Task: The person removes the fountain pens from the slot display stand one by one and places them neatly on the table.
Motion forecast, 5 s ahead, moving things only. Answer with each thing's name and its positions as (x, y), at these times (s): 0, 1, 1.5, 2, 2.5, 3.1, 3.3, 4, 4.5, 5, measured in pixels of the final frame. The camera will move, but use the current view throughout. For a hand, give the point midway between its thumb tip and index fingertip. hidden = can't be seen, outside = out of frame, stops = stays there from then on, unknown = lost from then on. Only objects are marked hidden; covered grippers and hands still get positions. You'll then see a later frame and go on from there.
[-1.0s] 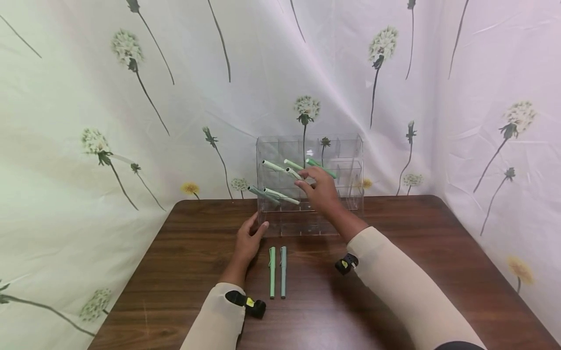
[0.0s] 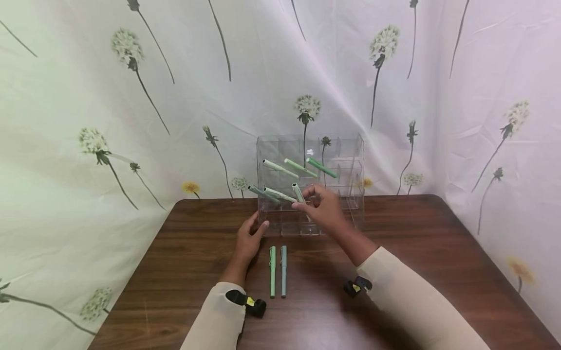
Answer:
pale mint fountain pen: (301, 199) (300, 222) (303, 230) (301, 242) (299, 254) (297, 264) (296, 265) (294, 267) (292, 270) (291, 271)
right hand: (286, 202) (288, 201) (288, 212) (288, 226) (286, 236) (282, 247) (281, 247) (279, 250) stops

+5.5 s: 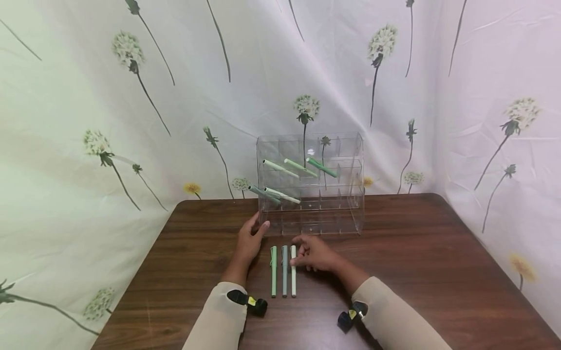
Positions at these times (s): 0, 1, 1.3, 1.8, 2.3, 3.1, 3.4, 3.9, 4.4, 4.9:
right hand: (280, 250) (284, 241) (282, 226) (280, 210) (275, 198) (271, 193) (269, 192) stops

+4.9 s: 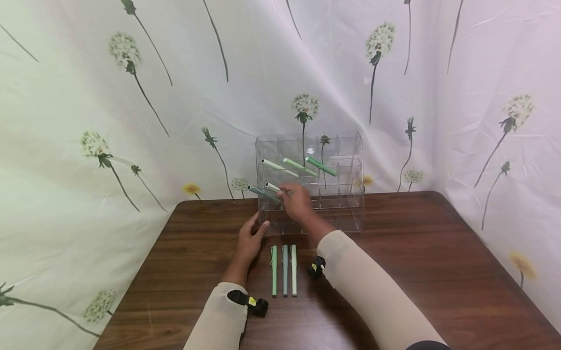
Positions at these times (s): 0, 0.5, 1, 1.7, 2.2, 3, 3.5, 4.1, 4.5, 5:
pale mint fountain pen: (280, 192) (282, 185) (286, 176) (298, 187) (306, 205) (308, 231) (310, 244) (307, 259) (307, 263) (304, 267)
right hand: (266, 191) (267, 185) (273, 176) (285, 187) (293, 204) (298, 212) (297, 226) (293, 242) (292, 245) (290, 249)

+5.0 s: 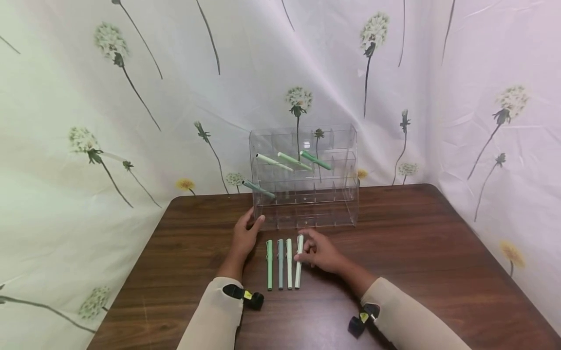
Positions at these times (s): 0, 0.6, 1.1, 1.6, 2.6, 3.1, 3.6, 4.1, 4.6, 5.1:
right hand: (284, 244) (283, 246) (283, 248) (284, 247) (284, 244) (286, 241) (283, 233) (273, 217) (260, 199) (254, 190)

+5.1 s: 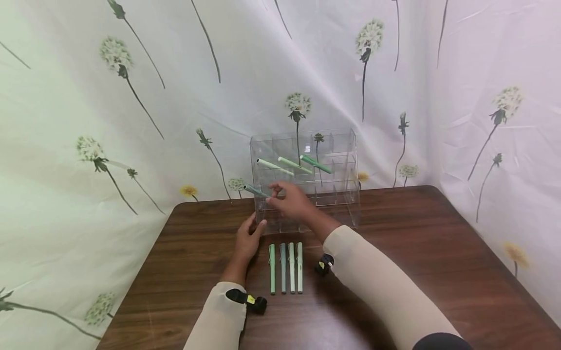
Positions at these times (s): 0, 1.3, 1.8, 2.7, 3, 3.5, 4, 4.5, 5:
gray-teal fountain pen: (260, 194) (260, 193) (260, 193) (260, 189) (261, 188) (265, 182) (265, 178) (274, 173) (281, 183)
right hand: (255, 194) (247, 192) (246, 194) (246, 191) (247, 188) (250, 183) (250, 176) (260, 175) (268, 185)

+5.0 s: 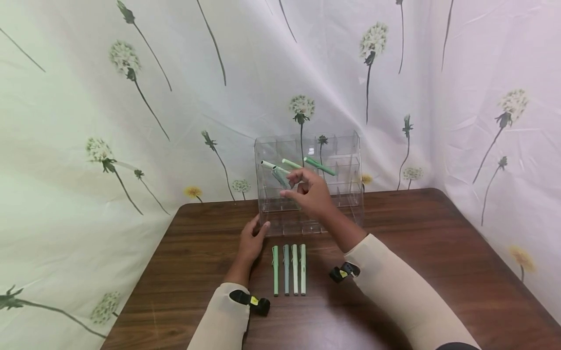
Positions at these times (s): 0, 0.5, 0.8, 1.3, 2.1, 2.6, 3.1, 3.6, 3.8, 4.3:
gray-teal fountain pen: (285, 185) (299, 210) (303, 216) (304, 227) (310, 247) (311, 256) (310, 264) stops
right hand: (272, 186) (281, 188) (284, 198) (292, 207) (296, 232) (298, 240) (296, 248) (296, 253) stops

